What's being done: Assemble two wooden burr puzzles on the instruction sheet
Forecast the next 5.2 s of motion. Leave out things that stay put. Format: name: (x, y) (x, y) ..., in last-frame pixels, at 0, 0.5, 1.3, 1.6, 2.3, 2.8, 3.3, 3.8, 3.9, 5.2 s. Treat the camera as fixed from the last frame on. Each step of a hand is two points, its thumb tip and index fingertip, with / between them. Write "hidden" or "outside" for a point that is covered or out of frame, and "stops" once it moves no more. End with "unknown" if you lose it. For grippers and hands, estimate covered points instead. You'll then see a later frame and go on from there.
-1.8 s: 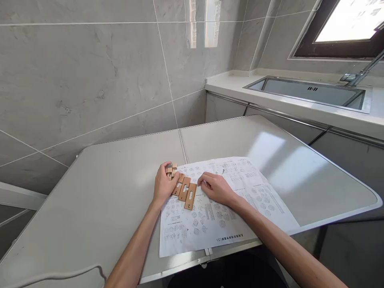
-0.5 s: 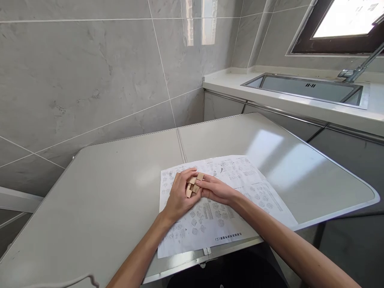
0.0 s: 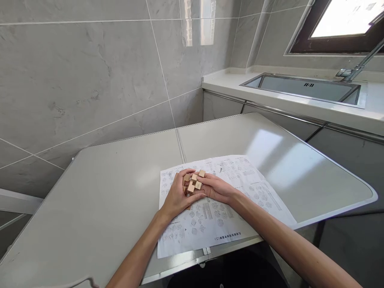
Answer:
wooden block burr puzzle: (194, 182) (191, 180) (198, 193) (197, 195) (189, 182) (188, 177) (190, 177) stops
left hand: (204, 194)/(195, 171) (199, 188)/(185, 170) (194, 181)/(195, 178) (199, 186)/(197, 187) (183, 172)/(187, 176) (178, 169)/(185, 168) (185, 174)/(189, 170) (189, 177)/(192, 166) (192, 179)/(195, 167) (186, 173)/(195, 171)
right hand: (196, 176)/(190, 179) (198, 174)/(191, 176) (194, 196)/(201, 203) (197, 202)/(198, 209) (193, 187)/(194, 186) (199, 173)/(196, 181) (199, 172)/(202, 184) (196, 176)/(206, 190) (197, 175)/(203, 188) (197, 173)/(202, 187)

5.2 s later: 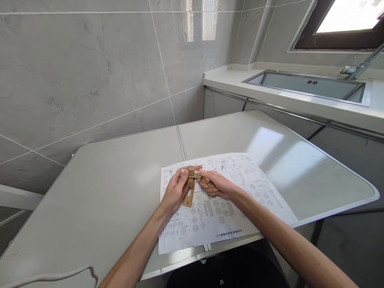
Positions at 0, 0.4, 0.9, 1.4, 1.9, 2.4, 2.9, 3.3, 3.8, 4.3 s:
wooden block burr puzzle: (193, 175) (192, 174) (194, 176) (188, 169) (185, 168) (184, 167) (183, 167) (184, 167) (186, 168) (193, 175)
left hand: (188, 170)/(197, 168) (193, 174)/(194, 165) (204, 187)/(195, 167) (197, 177)/(189, 164) (194, 174)/(187, 163) (194, 175)/(184, 161) (193, 175)/(182, 160) (194, 176)/(182, 160) (195, 177)/(183, 161) (196, 183)/(195, 166)
right hand: (198, 170)/(203, 184) (199, 169)/(201, 182) (200, 167)/(206, 183) (203, 163)/(200, 170) (205, 163)/(199, 166) (204, 170)/(201, 161) (206, 161)/(201, 169) (202, 168)/(201, 171) (201, 172)/(204, 185) (202, 172)/(212, 185)

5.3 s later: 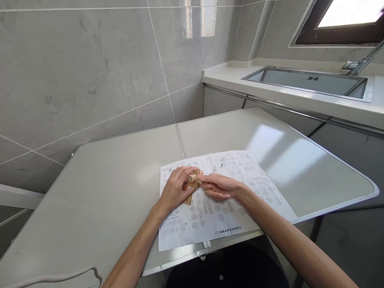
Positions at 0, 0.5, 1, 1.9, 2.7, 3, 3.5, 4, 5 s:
wooden block burr puzzle: (194, 178) (190, 172) (191, 173) (192, 176) (193, 173) (206, 155) (231, 149) (238, 151) (238, 151)
left hand: (197, 184)/(199, 170) (199, 183)/(191, 164) (199, 184)/(192, 163) (201, 189)/(193, 166) (199, 185)/(194, 164) (189, 171)/(185, 162) (186, 172)/(185, 167) (189, 174)/(189, 170) (188, 174)/(189, 170)
right hand: (198, 176)/(210, 188) (203, 162)/(207, 172) (198, 169)/(200, 175) (198, 171)/(205, 181) (199, 170)/(204, 182) (209, 156)/(209, 165) (228, 148)/(228, 154) (236, 147)/(236, 155) (227, 149)/(229, 155)

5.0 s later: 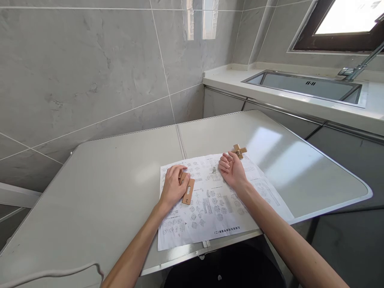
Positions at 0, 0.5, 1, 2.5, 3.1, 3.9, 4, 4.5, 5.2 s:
flat wooden piece with closed slot: (188, 191) (188, 191) (199, 190) (209, 168) (210, 166) (206, 165) (206, 165) (203, 164) (203, 167)
flat wooden piece with notched slot: (184, 178) (184, 178) (190, 184) (197, 180) stops
flat wooden piece with notched slot: (180, 176) (181, 179) (183, 182) (181, 175) (188, 175) (198, 171) (197, 171) (199, 170) (195, 172)
left hand: (189, 174)/(189, 171) (177, 169)/(185, 167) (179, 168)/(184, 164) (183, 178)/(178, 180) (190, 176)/(188, 180) (192, 172)/(196, 179) (192, 172)/(197, 179) (194, 174)/(197, 178) (193, 176)/(196, 179)
right hand: (227, 150)/(229, 156) (199, 172)/(201, 172) (192, 199)/(192, 176) (208, 170)/(208, 162) (208, 166)/(210, 168) (209, 159)/(209, 174) (209, 158)/(208, 175) (208, 162)/(196, 159) (200, 173)/(196, 157)

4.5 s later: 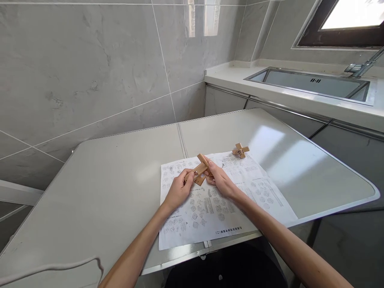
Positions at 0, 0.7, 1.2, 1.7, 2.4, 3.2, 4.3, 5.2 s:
flat wooden piece with closed slot: (205, 163) (204, 166) (203, 166) (202, 166) (202, 166) (202, 167) (197, 169) (184, 162)
flat wooden piece with notched slot: (200, 169) (197, 171) (197, 171) (196, 171) (197, 171) (197, 172) (201, 168) (185, 162)
left hand: (195, 173)/(198, 177) (194, 175)/(197, 178) (194, 175)/(197, 179) (193, 175)/(198, 178) (193, 174)/(198, 175) (194, 175)/(199, 176) (196, 174)/(199, 179) (183, 165)/(187, 170)
right hand: (209, 161)/(197, 158) (201, 172)/(197, 156) (200, 173)/(198, 156) (198, 175)/(196, 157) (198, 174)/(195, 157) (198, 176)/(195, 158) (198, 176)/(191, 164) (196, 178)/(199, 157)

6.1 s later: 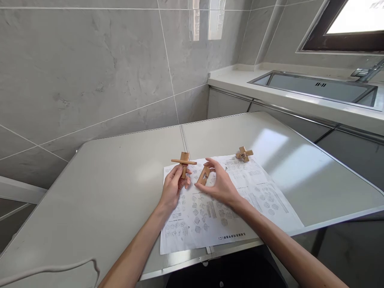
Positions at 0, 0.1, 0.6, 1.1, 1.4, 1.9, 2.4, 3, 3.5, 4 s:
flat wooden piece with closed slot: (184, 162) (184, 162) (184, 162) (184, 162) (185, 162) (188, 163) (190, 166) (190, 166) (192, 170) (197, 171)
flat wooden piece with notched slot: (203, 176) (204, 174) (208, 163) (214, 163) (212, 161) (206, 163) (198, 167) stops
flat wooden piece with notched slot: (184, 164) (184, 164) (185, 164) (184, 164) (185, 165) (187, 166) (190, 170) (191, 169) (193, 170) (199, 175)
left hand: (184, 166)/(189, 167) (184, 166)/(188, 166) (184, 166)/(189, 167) (185, 166)/(189, 167) (185, 166)/(190, 168) (186, 167)/(190, 169) (189, 168)/(189, 177) (189, 169)/(189, 178) (192, 171)/(192, 181) (197, 181)/(201, 189)
right hand: (197, 184)/(205, 159) (199, 179)/(207, 158) (210, 167)/(209, 155) (217, 158)/(210, 161) (210, 164)/(211, 156) (210, 164)/(205, 169) (204, 172)/(200, 181) (203, 172)/(201, 178) (203, 172)/(199, 177) (204, 172)/(198, 174)

